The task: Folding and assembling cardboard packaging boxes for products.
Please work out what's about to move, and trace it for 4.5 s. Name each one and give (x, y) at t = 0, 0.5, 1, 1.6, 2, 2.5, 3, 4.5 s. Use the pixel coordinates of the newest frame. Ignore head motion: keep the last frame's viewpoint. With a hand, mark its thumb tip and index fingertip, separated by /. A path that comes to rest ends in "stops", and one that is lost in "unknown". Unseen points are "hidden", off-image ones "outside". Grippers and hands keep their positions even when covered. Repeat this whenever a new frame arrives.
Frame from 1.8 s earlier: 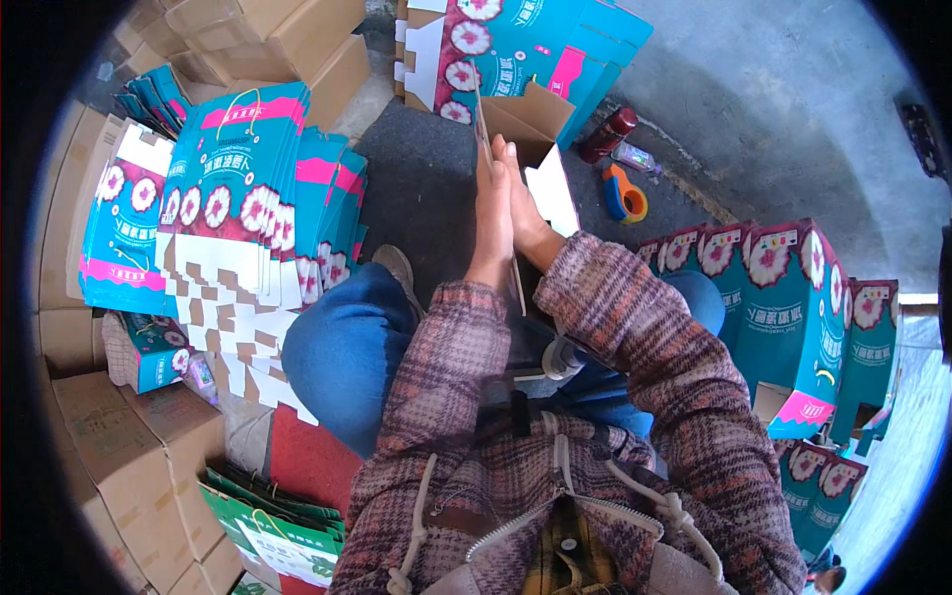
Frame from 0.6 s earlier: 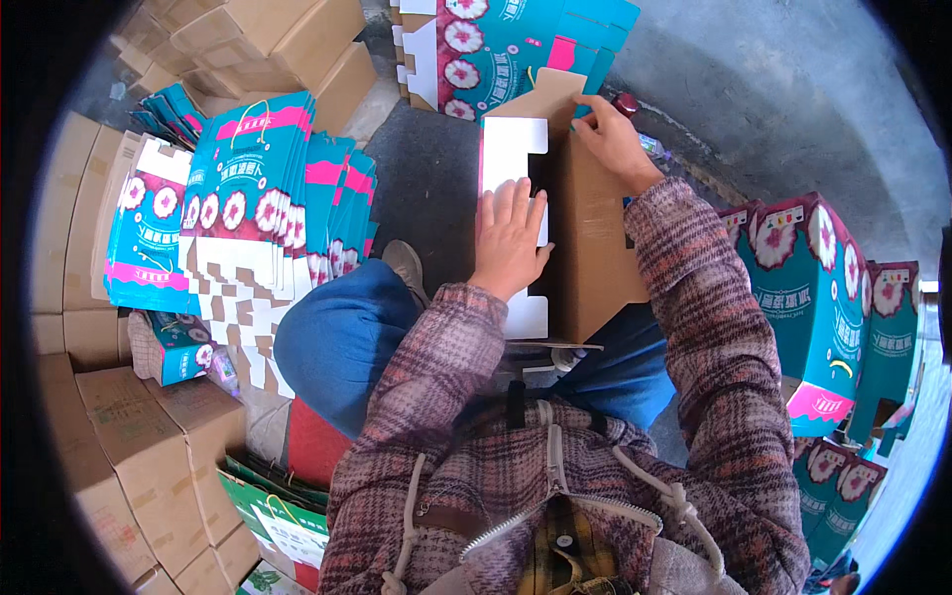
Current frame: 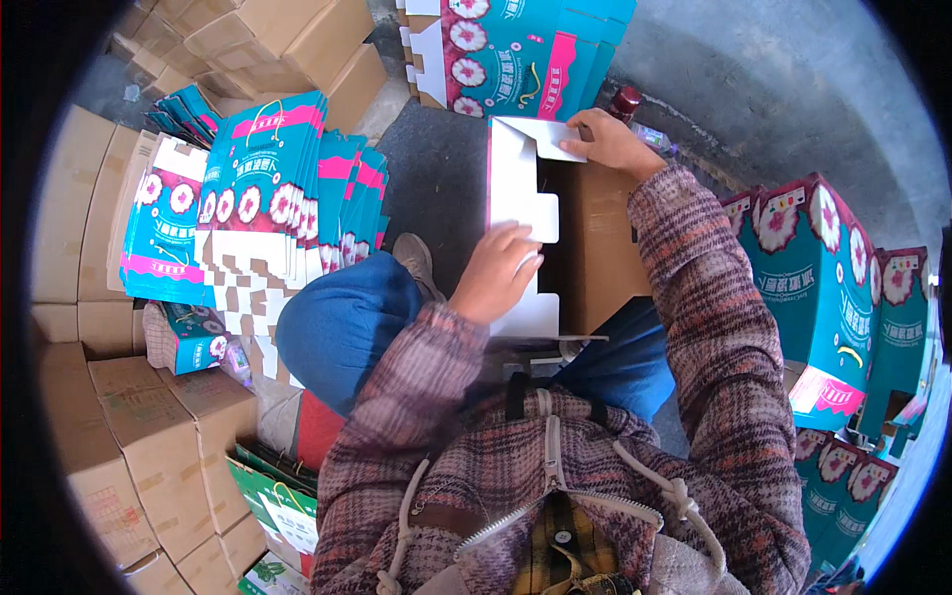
teal and pink gift box: (565, 226) (561, 226) (536, 197) (532, 182) (528, 180) (527, 182) (516, 176) (523, 216)
left hand: (536, 261)/(538, 241) (542, 301)/(528, 294) (492, 251)/(497, 227) (503, 230)/(481, 201) (526, 244)/(500, 206) (524, 248)/(508, 219) (499, 239)/(471, 199) (410, 231)/(422, 218)
right hand: (562, 139)/(572, 122) (571, 146)/(588, 114) (603, 157)/(635, 139) (632, 153)/(637, 138) (580, 205)/(558, 164) (580, 211)/(562, 177) (596, 168)/(603, 137) (605, 147)/(596, 165)

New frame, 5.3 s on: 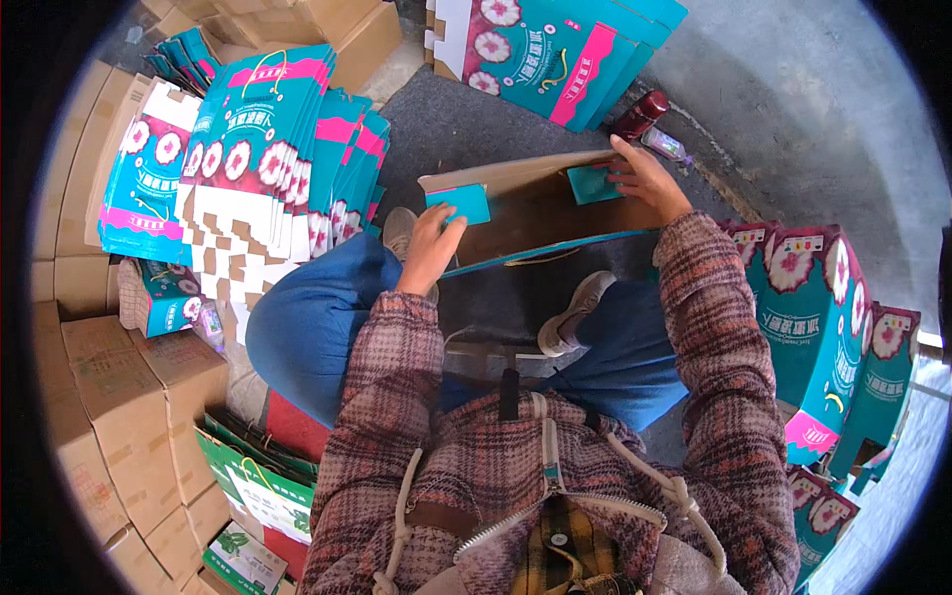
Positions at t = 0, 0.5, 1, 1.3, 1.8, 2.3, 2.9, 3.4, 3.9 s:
teal and pink gift box: (535, 213) (531, 215) (530, 214) (523, 217) (529, 218) (527, 214) (810, 239) (874, 357) (861, 346)
left hand: (459, 219)/(449, 207) (427, 207)/(430, 207) (468, 245)/(447, 217) (464, 246)/(443, 220) (460, 235)/(445, 223) (456, 229)/(452, 220) (625, 246)/(618, 198) (801, 424)/(852, 394) (704, 379)/(742, 350)
right hand: (616, 131)/(616, 149) (600, 198)/(603, 156) (621, 172)/(641, 155) (607, 226)/(608, 210) (605, 216)/(611, 194) (590, 193)/(614, 191) (845, 401)/(887, 406) (853, 463)/(858, 448) (626, 418)/(619, 415)

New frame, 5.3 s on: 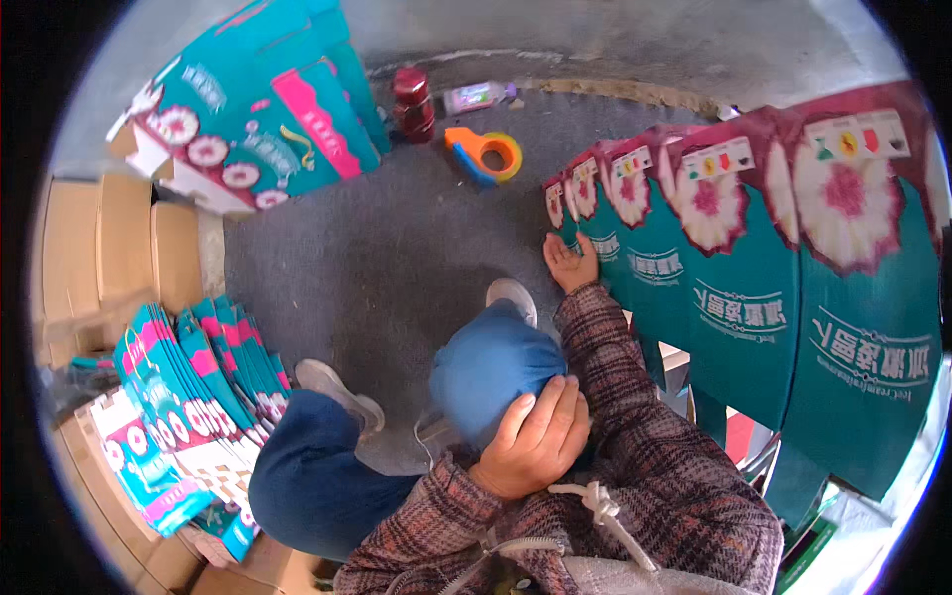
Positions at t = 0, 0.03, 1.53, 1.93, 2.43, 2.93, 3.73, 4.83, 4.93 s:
teal and pink gift box: (863, 283) (863, 283) (829, 329) (830, 350) (830, 350) (775, 401) (804, 490) (826, 565) (826, 565)
stack of assembled teal boxes: (677, 268) (670, 264) (653, 242) (660, 238) (648, 239) (597, 322) (687, 394) (710, 395) outside
left hand: (575, 419)/(570, 398) (576, 420)/(571, 400) (476, 416)/(470, 397) (470, 425)/(465, 406) (457, 431)/(452, 412) (463, 433)/(460, 415) (452, 426)/(452, 416) (449, 430)/(451, 422) (465, 430)/(465, 419)
right hand: (575, 229)/(554, 231) (574, 229)/(554, 232) (592, 229)/(575, 234) (618, 334)/(610, 324) (650, 309)/(647, 297) (615, 388)/(612, 378) (652, 425)/(648, 416) (652, 376)/(642, 366) (660, 375)/(649, 366)

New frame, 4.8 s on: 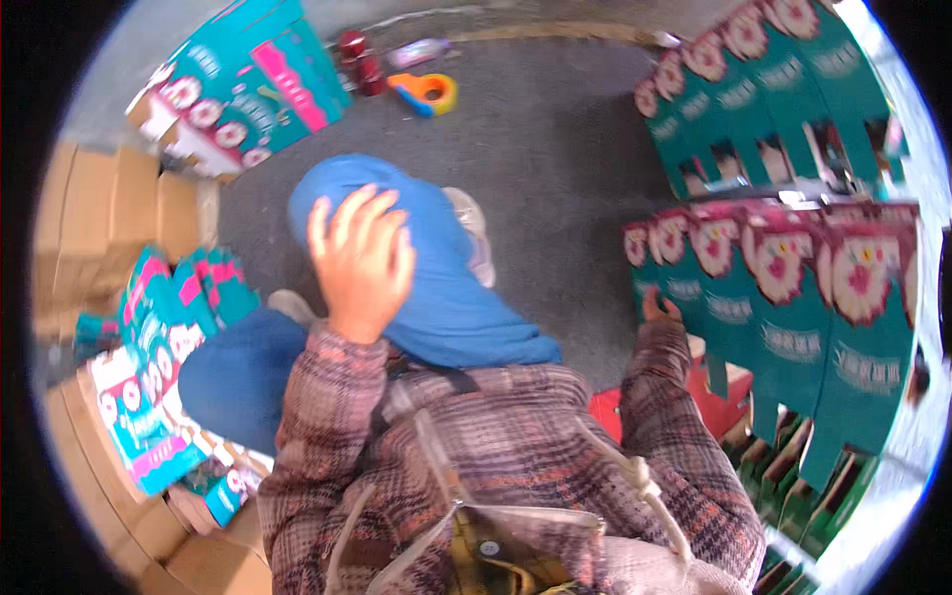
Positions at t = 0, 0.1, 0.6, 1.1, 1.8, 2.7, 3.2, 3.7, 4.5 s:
stack of assembled teal boxes: (729, 305) (867, 301) stops
teal and pink gift box: (156, 327) (156, 327) (156, 327) (156, 327) (164, 363) (107, 391) (215, 244) (249, 207) (350, 152)
right hand: (664, 295)/(651, 287) (672, 295)/(659, 288) (699, 231)/(681, 224) (418, 7)/outside (329, 147)/(327, 137) (370, 134)/(360, 123) (329, 77)/(308, 2) (278, 134)/(302, 135) (388, 18)/(393, 37)

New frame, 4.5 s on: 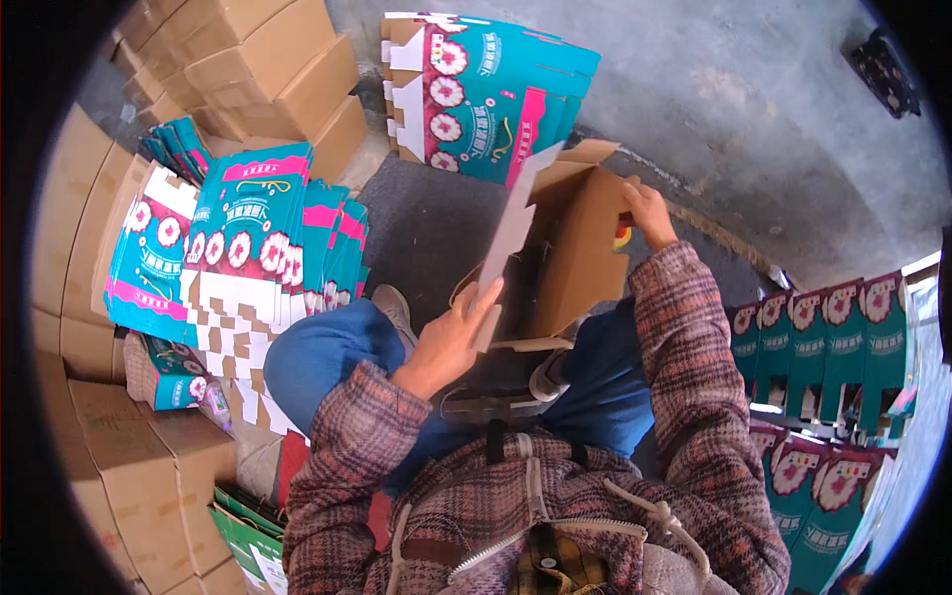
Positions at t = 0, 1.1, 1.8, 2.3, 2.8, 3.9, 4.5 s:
teal and pink gift box: (553, 250) (557, 259) (569, 265) (562, 262) (491, 250) (475, 250) (487, 258)
left hand: (478, 324)/(488, 272) (531, 348)/(540, 290) (551, 358)/(541, 312) (594, 361)/(584, 307) (451, 314)/(446, 297) (459, 300)/(441, 269) (367, 246)/(397, 269)
right hand: (626, 178)/(616, 190) (585, 148)/(593, 149) (586, 203)/(583, 200) (586, 208)/(583, 200) (581, 216)/(576, 234) (537, 274)/(522, 246) (597, 187)/(577, 211)

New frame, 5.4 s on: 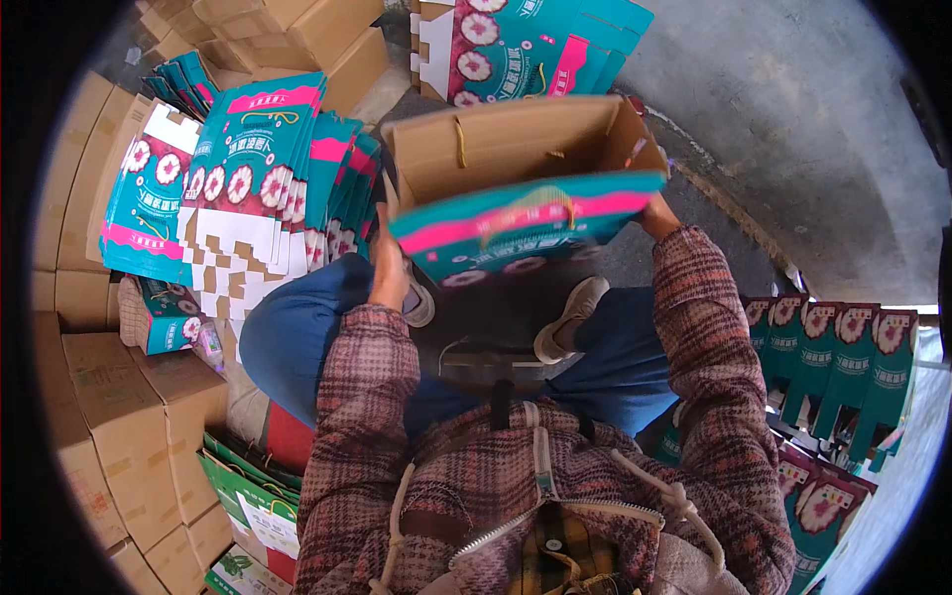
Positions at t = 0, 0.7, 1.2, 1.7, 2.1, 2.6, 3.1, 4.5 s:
teal and pink gift box: (521, 186) (531, 216) (540, 210) (533, 209) stops
left hand: (384, 205)/(410, 209) (438, 207)/(447, 204) (484, 216)/(466, 209) (435, 198)/(435, 202) (448, 205)/(430, 201) (456, 213)/(455, 199) (467, 225)/(434, 184) (459, 218)/(451, 213)
right hand: (636, 165)/(621, 164) (611, 178)/(613, 175) (591, 159)/(596, 166) (599, 196)/(606, 155) (597, 198)/(603, 160) (598, 198)/(601, 157) (607, 187)/(611, 153) (590, 200)/(617, 188)

